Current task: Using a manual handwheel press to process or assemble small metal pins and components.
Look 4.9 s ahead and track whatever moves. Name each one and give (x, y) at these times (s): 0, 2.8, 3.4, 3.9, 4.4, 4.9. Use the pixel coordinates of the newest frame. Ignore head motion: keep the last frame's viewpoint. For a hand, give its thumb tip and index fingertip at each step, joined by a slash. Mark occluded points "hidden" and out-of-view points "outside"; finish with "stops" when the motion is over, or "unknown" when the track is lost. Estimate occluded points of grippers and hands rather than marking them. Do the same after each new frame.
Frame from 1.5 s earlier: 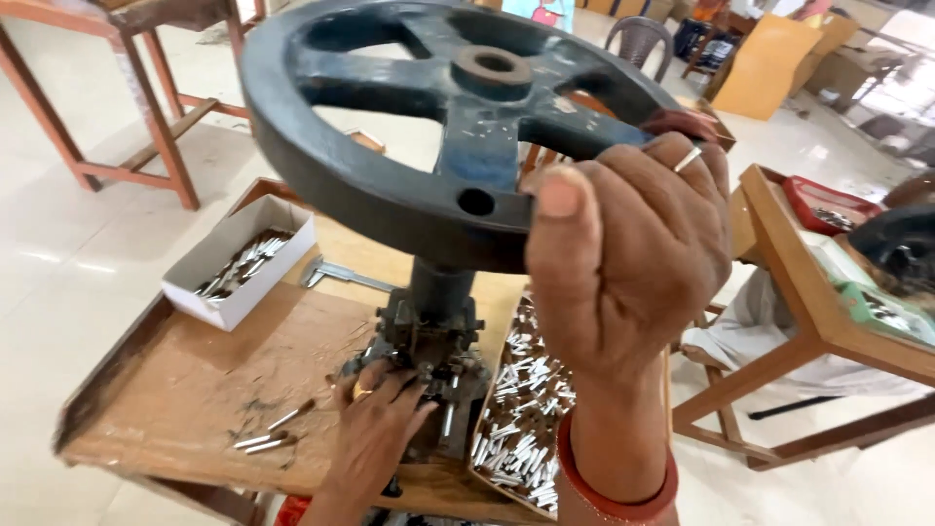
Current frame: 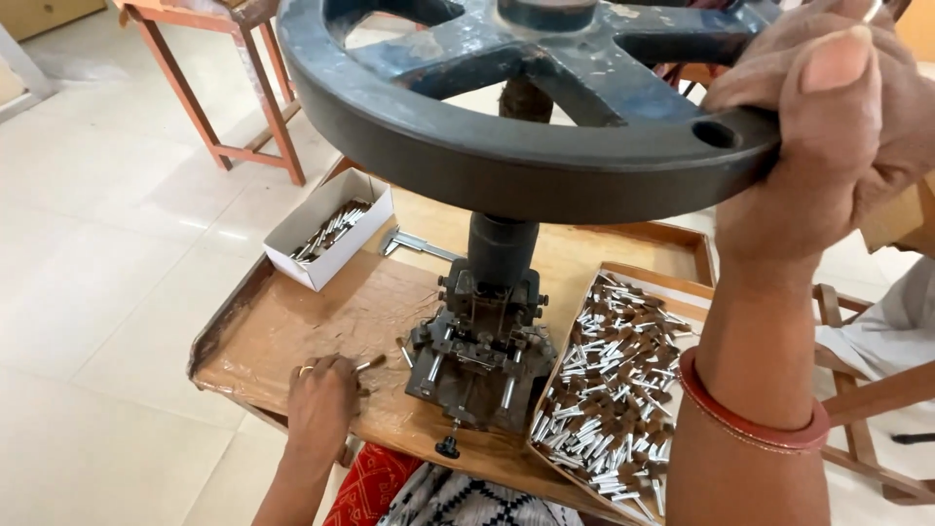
blue metal handwheel: (541, 58) (653, 41) (585, 59) (570, 71) (566, 76) (577, 83)
metal pin with brown end: (370, 362) hidden (489, 355) hidden hidden hidden
right hand: (825, 58)/(724, 127) (722, 122)/(699, 133) outside/(794, 120) (923, 83)/(787, 128) (393, 101)/(472, 165) (841, 120)/(731, 147)

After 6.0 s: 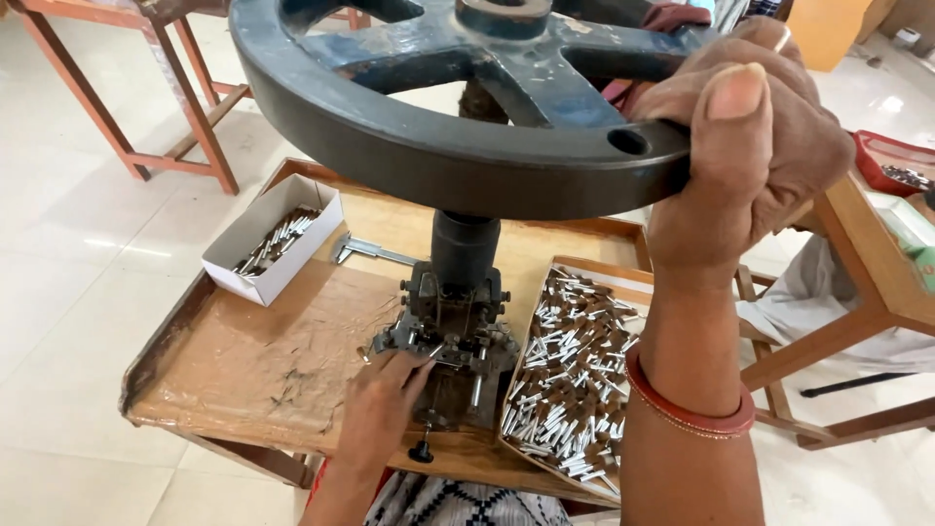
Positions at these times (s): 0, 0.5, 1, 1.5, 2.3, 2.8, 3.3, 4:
blue metal handwheel: (489, 66) (491, 65) (457, 68) (516, 79) (487, 63) (496, 56) (509, 63) (492, 39)
metal pin with brown end: (364, 355) (364, 355) (364, 355) (364, 355) (420, 363) hidden hidden hidden
left hand: (425, 368)/(419, 363) (452, 407)/(440, 352) (449, 379)/(437, 363) (480, 400)/(467, 396) (417, 367)/(415, 356) (460, 404)/(439, 346) (459, 389)/(450, 366) (332, 307)/(317, 294)
right hand: (738, 95)/(646, 130) (750, 93)/(650, 132) (373, 118)/(462, 187) (744, 88)/(670, 139) (747, 88)/(652, 143) (748, 82)/(649, 135) (360, 88)/(428, 180) (704, 76)/(627, 121)

